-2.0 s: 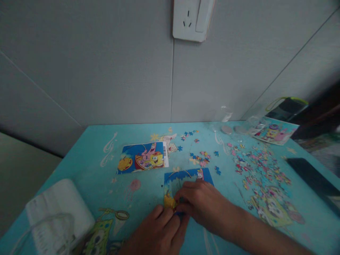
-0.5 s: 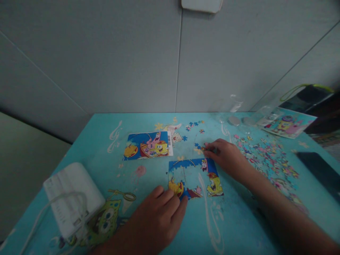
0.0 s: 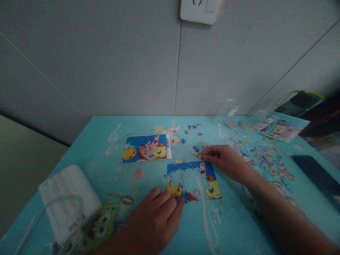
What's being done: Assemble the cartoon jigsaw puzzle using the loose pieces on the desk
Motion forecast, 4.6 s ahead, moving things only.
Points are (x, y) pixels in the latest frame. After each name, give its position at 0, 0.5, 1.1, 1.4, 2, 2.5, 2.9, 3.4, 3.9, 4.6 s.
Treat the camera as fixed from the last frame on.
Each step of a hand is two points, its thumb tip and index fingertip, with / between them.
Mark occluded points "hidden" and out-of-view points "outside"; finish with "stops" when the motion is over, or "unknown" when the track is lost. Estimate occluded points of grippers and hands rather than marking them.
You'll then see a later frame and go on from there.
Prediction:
yellow and dark patterned jigsaw piece: (200, 156) (193, 171) (184, 185) (184, 185) (184, 182) (184, 183) (183, 184) (182, 184) (193, 156) (193, 155)
left hand: (178, 211)/(185, 202) (178, 209)/(184, 200) (165, 196)/(176, 190) (163, 193)/(172, 185) (165, 193)/(170, 183) (165, 192)/(171, 184) (164, 194)/(170, 184) (165, 194)/(171, 184) (164, 191)/(171, 184) (168, 191)/(173, 182)
right hand: (204, 155)/(201, 158) (199, 170)/(196, 172) (192, 187)/(185, 189) (191, 187)/(185, 189) (190, 183)/(185, 185) (190, 185)/(185, 187) (189, 185)/(184, 187) (189, 185)/(184, 187) (199, 157)/(195, 155) (202, 128)/(199, 123)

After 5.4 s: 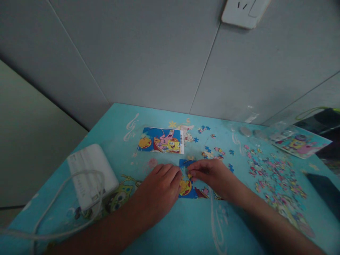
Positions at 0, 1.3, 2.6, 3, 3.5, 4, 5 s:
yellow and blue jigsaw piece: (190, 176) (183, 173) hidden (193, 176) (192, 178) hidden hidden
right hand: (191, 174)/(187, 176) (187, 175)/(181, 167) (207, 169)/(200, 167) (197, 184)/(191, 184) (195, 188)/(191, 189) (192, 189)/(191, 192) (223, 160)/(223, 160)

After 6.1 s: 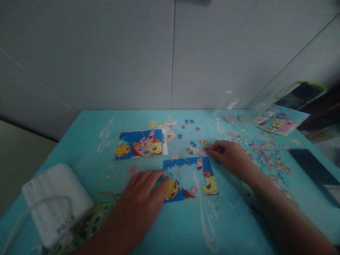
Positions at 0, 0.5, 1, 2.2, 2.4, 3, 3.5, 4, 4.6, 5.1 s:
dark red patterned jigsaw piece: (206, 149) (207, 150) (204, 161) (207, 162) (207, 167) (206, 168) (205, 167) (203, 163) (204, 165) (201, 164)
right hand: (210, 150)/(210, 153) (209, 152)/(210, 155) (207, 164)/(207, 168) (210, 165)/(210, 169) (211, 168)/(211, 172) (209, 168)/(210, 172) (209, 166)/(210, 169) (207, 167)/(201, 162) (207, 167)/(205, 166) (206, 166)/(198, 166)

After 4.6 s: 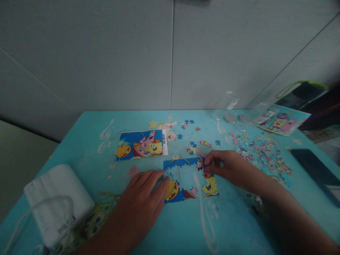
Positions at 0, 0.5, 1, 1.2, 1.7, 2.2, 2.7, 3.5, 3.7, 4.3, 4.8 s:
dark red patterned jigsaw piece: (204, 166) (201, 164) (187, 185) (187, 185) (193, 175) (201, 162) (199, 164) (199, 164) (199, 161) (229, 140) hidden
right hand: (207, 167)/(205, 167) (206, 166)/(198, 166) (192, 183)/(189, 187) (191, 181)/(188, 188) (196, 172)/(188, 173) (208, 159)/(197, 159) (200, 162)/(195, 161) (200, 162)/(199, 162) (202, 159)/(197, 157) (232, 140)/(227, 140) (213, 146)/(210, 144)

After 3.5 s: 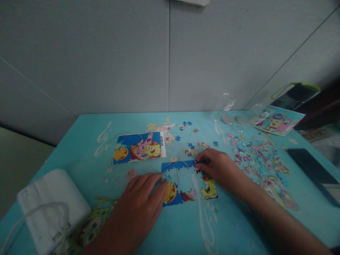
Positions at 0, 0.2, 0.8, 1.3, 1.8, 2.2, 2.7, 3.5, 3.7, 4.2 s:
dark red patterned jigsaw piece: (197, 166) (198, 163) (226, 142) hidden hidden hidden (215, 151) hidden hidden hidden
pink and yellow jigsaw piece: (205, 145) (205, 145) (205, 145) (207, 145) (211, 145) (212, 144) (227, 132) (216, 150) stops
right hand: (199, 164)/(198, 164) (200, 161)/(195, 159) (230, 142)/(225, 141) (211, 148)/(208, 145) (214, 147)/(211, 146) (216, 144)/(212, 141) (230, 134)/(229, 133) (217, 146)/(216, 145) (217, 147)/(218, 146) (215, 146)/(211, 143)

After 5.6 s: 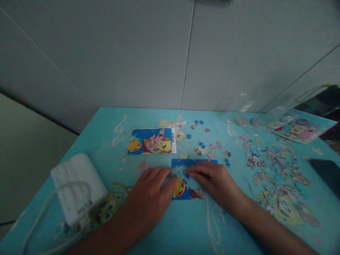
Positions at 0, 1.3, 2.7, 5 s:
left hand: (170, 187)/(178, 180) (171, 189)/(177, 180) (168, 186)/(176, 182) (190, 167)/(189, 155)

